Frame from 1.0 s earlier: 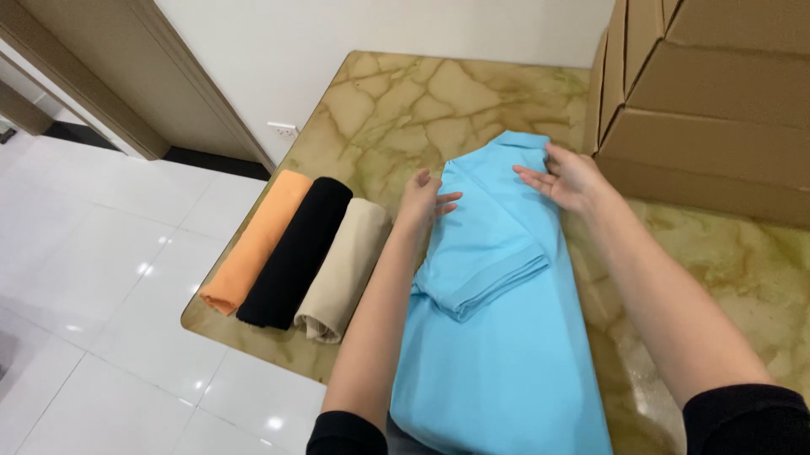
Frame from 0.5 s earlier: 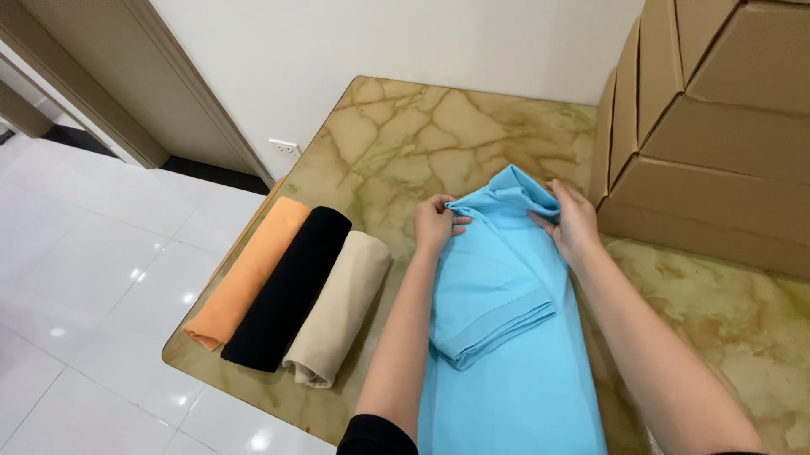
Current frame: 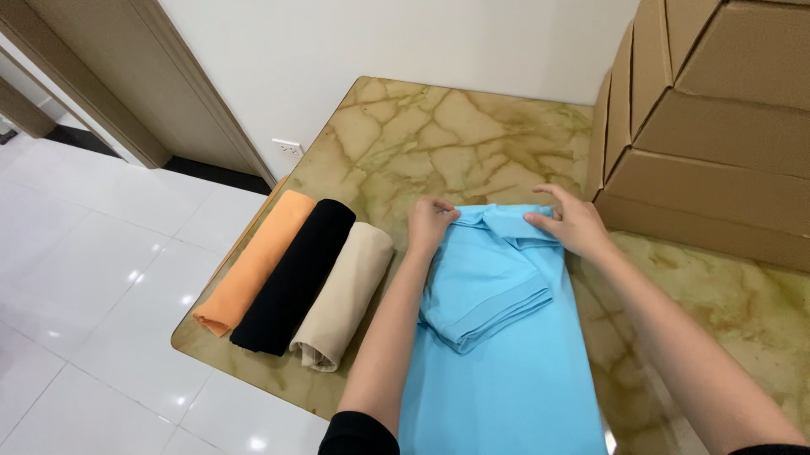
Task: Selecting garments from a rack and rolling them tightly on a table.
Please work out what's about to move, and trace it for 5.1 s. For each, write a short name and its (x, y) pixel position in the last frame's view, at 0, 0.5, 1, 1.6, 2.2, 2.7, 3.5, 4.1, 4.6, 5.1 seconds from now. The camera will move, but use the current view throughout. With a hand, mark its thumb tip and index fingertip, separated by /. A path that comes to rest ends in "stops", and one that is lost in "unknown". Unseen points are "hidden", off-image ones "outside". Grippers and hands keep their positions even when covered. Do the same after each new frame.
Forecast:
light blue T-shirt: (499, 331) (502, 340) (499, 354) (497, 369) (499, 362) (498, 374) (495, 390) (499, 402) (488, 413) (505, 381)
left hand: (457, 214)/(452, 208) (455, 219)/(460, 205) (460, 225)/(459, 227) (471, 255)/(465, 236) (449, 239)/(449, 242) (441, 266)/(445, 272) (478, 278)/(463, 263) (465, 318)/(462, 293) (441, 371)/(438, 313) (453, 277)/(454, 245)
right hand: (529, 216)/(535, 193) (525, 236)/(530, 203) (549, 246)/(542, 229) (540, 254)/(547, 264) (525, 259)/(525, 232) (531, 259)/(525, 244) (524, 311)/(526, 285) (506, 341)/(500, 292) (511, 344)/(515, 322) (530, 290)/(538, 250)

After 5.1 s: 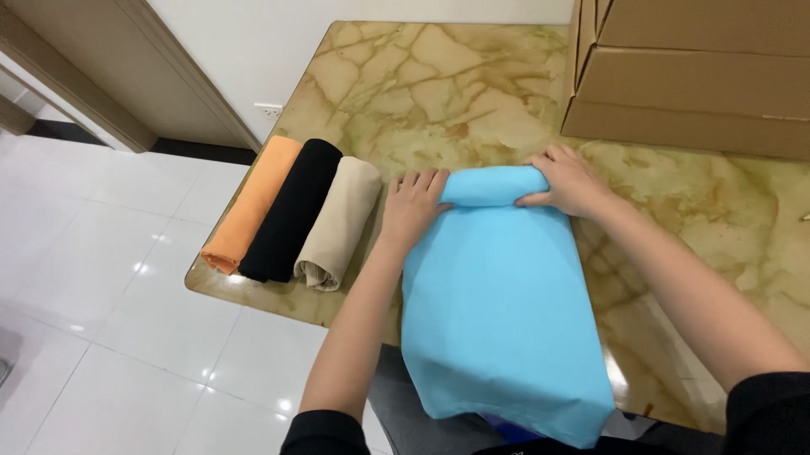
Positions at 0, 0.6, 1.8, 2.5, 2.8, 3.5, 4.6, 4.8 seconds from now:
light blue T-shirt: (501, 293) (511, 290) (508, 300) (513, 278) (509, 279) (511, 280) (492, 258) (491, 262)
left hand: (446, 206)/(444, 173) (428, 217)/(452, 179) (443, 250)/(443, 202) (461, 232)/(462, 202) (460, 245)/(458, 223) (465, 252)/(450, 221) (479, 239)/(459, 216) (487, 267)/(459, 228)
right hand: (518, 207)/(524, 170) (519, 183)/(519, 166) (512, 240)/(526, 208) (533, 211)/(540, 195) (524, 240)/(521, 196) (528, 252)/(526, 212) (504, 251)/(503, 203) (511, 261)/(511, 211)

